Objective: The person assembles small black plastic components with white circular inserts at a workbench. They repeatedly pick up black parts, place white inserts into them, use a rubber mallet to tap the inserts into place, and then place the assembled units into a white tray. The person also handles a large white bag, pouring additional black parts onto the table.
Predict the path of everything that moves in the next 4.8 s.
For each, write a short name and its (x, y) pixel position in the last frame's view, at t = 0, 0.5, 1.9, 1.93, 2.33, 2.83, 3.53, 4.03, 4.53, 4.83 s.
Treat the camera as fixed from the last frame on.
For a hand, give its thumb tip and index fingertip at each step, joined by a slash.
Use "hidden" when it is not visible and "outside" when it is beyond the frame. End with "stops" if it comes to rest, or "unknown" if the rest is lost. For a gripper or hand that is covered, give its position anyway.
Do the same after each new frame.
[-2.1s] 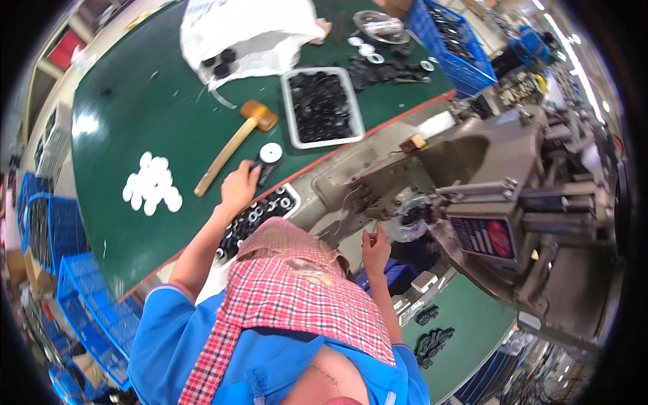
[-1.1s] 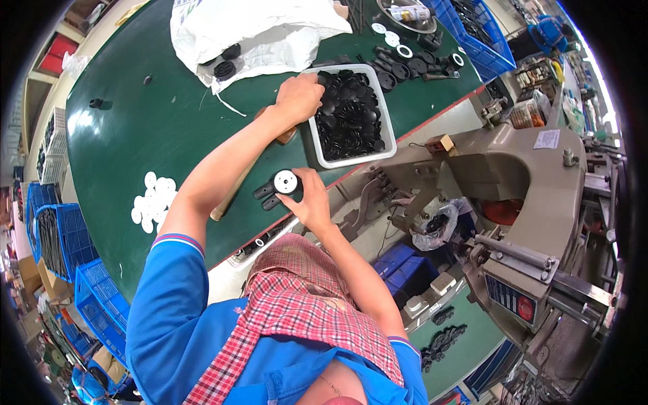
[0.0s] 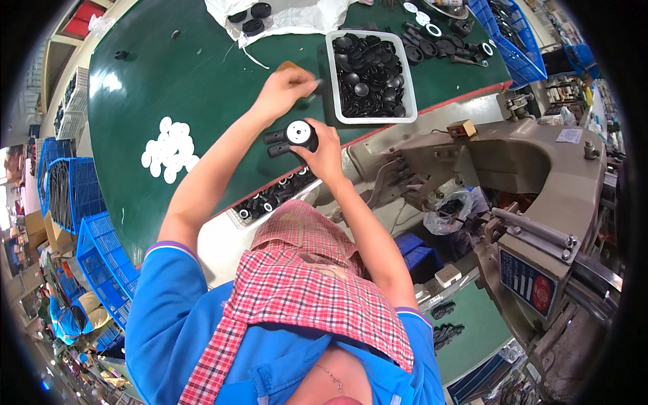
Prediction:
rubber mallet with wooden handle: (287, 67) (287, 67) (269, 135) (277, 147) (269, 82) stops
black hinge assembly with white insert: (297, 136) hidden (299, 135) (303, 139) (309, 175) hidden hidden hidden hidden hidden
small black round cap: (316, 84) (295, 132) (298, 131) (299, 134) (312, 172) hidden hidden hidden hidden hidden
black ribbed hinge half: hidden hidden hidden hidden hidden hidden hidden (448, 50) (399, 10) (293, 104)
black smooth hinge half: hidden hidden hidden hidden hidden hidden hidden hidden outside (260, 105)
left hand: (314, 87)/(313, 87) (292, 131)/(286, 136) (277, 149)/(261, 146) (277, 155)/(262, 151) (273, 93)/(264, 80) (276, 89)/(269, 75) (276, 95)/(269, 78) (277, 96)/(270, 78) (279, 85)/(262, 64) (251, 111)/(250, 92)

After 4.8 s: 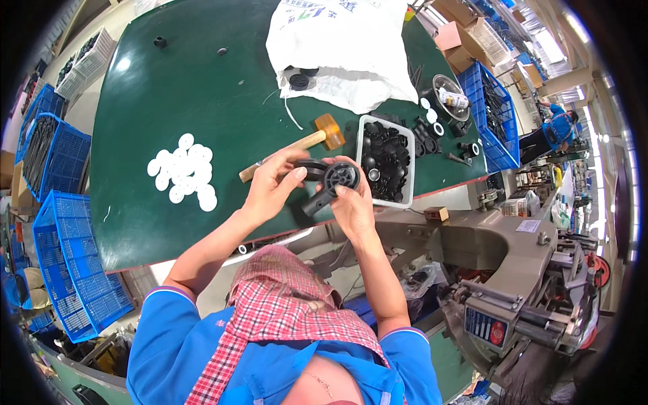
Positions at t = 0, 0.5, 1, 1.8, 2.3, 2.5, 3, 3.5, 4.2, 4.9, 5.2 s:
black ribbed hinge half: (340, 179) (335, 250) (341, 255) (338, 259) (338, 263) (339, 265) (333, 271) (320, 290) (303, 307) (321, 301) (315, 307)
black smooth hinge half: (311, 169) (310, 231) (310, 242) (315, 246) (313, 248) (311, 248) (308, 253) (304, 271) (289, 285) (288, 298) (288, 306)
left hand: (302, 172)/(302, 153) (319, 216)/(314, 216) (307, 231)/(315, 219) (312, 237)/(318, 226) (307, 238)/(316, 228) (305, 238)/(316, 229) (300, 242)/(313, 234) (299, 261)/(309, 252) (291, 288)/(301, 275) (290, 305)/(296, 284) (292, 315)/(299, 296)
right hand: (340, 185)/(340, 156) (347, 237)/(335, 231) (355, 245)/(342, 239) (356, 255)/(344, 238) (353, 258)/(348, 239) (353, 262)/(349, 241) (346, 265)/(339, 247) (325, 284)/(323, 265) (306, 304)/(306, 277) (321, 300)/(326, 293) (314, 310)/(319, 305)

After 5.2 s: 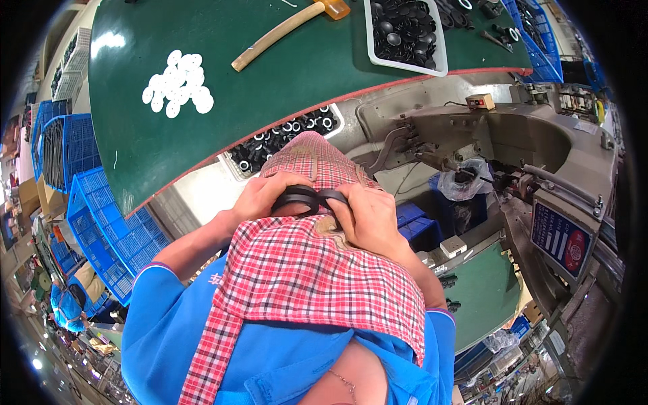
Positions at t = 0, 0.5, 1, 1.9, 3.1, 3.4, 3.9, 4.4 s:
black ribbed hinge half: (332, 198) (324, 221) (332, 212) (318, 223) (366, 142) (361, 155) (352, 147) (387, 130)
black smooth hinge half: (297, 199) (301, 206) (293, 203) (295, 223) (340, 133) (353, 138) (373, 123) (418, 124)
left hand: (304, 212)/(309, 184) (304, 222)/(314, 193) (300, 217)/(302, 197) (304, 231)/(308, 213) (352, 118)/(342, 115) (349, 108)/(356, 119) (348, 108)/(371, 113) (386, 143)/(380, 139)
right hand: (330, 203)/(337, 195) (320, 233)/(330, 222) (327, 223)/(339, 210) (317, 236)/(336, 225) (372, 112)/(355, 107) (385, 116)/(351, 105) (414, 118)/(377, 95) (446, 118)/(412, 101)

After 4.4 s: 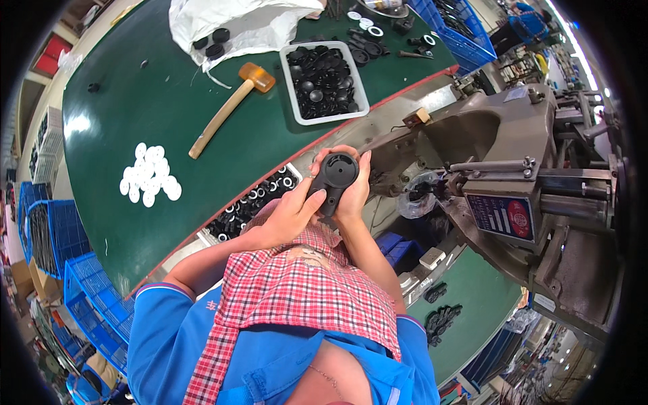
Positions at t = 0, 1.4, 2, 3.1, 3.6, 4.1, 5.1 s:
black smooth hinge half: (339, 171) hidden hidden (383, 64) stops
black two-pronged hinge assembly: hidden hidden (426, 311) (332, 194) (336, 179) (324, 197) (336, 198)
black round gear insert: (215, 51) (215, 51) (215, 51) hidden (316, 163) (321, 196) hidden
left hand: (323, 194)/(320, 191) (386, 98)/(391, 84) (347, 241)/(356, 235) (224, 56)/(215, 48) (311, 179)/(324, 143) (324, 217)/(329, 176) (155, 149)/(152, 151)
right hand: (369, 154)/(334, 151) (388, 261)/(388, 260) (420, 311)/(435, 305) (357, 174)/(328, 174) (362, 165)/(336, 161) (345, 172)/(319, 175) (346, 190)/(332, 192)

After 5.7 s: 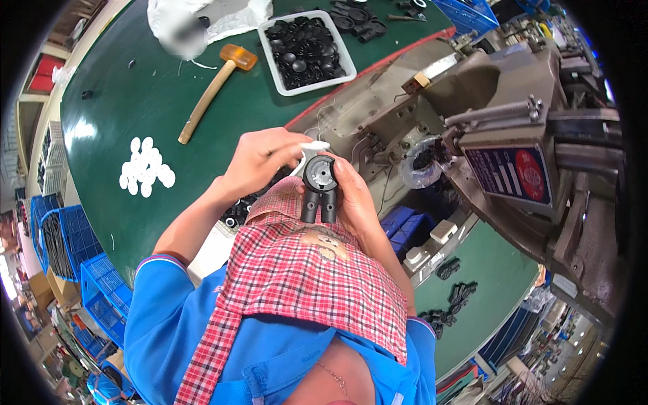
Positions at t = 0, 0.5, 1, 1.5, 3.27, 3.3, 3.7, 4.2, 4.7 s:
black two-pronged hinge assembly: (321, 176) (324, 202) (324, 214) (327, 222) (395, 185) (395, 181) (415, 157) stops
white plastic disc: (315, 147) (321, 182) (319, 197) (321, 207) (381, 184) (384, 179) (416, 151) (413, 153) (415, 157)
left hand: (297, 146)/(307, 142) (323, 174)/(322, 169) (319, 186)/(320, 186) (318, 197)/(320, 191) (369, 172)/(371, 162) (372, 167)/(372, 159) (411, 142)/(396, 147) (387, 157)/(375, 161) (390, 159)/(379, 158)
right hand: (339, 160)/(318, 154) (338, 175)/(312, 181) (336, 184)/(308, 193) (334, 194)/(310, 194) (379, 190)/(394, 167) (383, 183)/(394, 165) (420, 159)/(413, 153) (415, 183)/(404, 176) (405, 178)/(398, 174)

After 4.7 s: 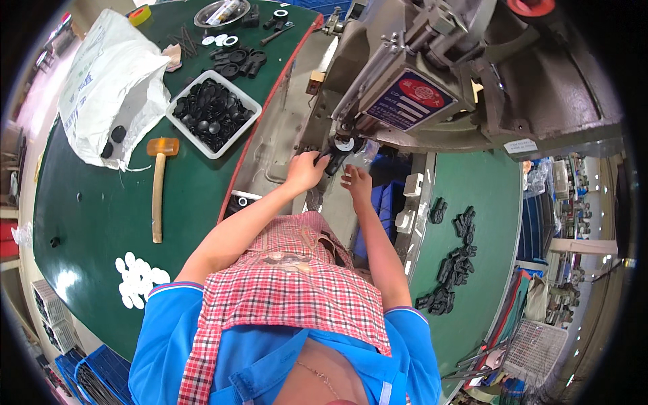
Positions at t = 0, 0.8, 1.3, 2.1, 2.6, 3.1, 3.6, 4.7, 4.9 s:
black two-pronged hinge assembly: (342, 146) (195, 190) (195, 190) (195, 190) (195, 190) (193, 186) stops
white plastic disc: (344, 143) (255, 166) (195, 187) stops
small black round cap: hidden hidden hidden (233, 195) (198, 195) stops
left hand: (327, 157)/(319, 162) (207, 152)/(200, 143) (219, 129)/(217, 126) (225, 194)/(227, 189) (195, 194)/(192, 197) (196, 189)/(192, 195) (198, 192)/(187, 194) stops
right hand: (352, 164)/(344, 165) (352, 140)/(357, 137) (352, 143)/(356, 129) (348, 144)/(344, 141) (341, 155)/(343, 150) (212, 203)/(198, 177) stops

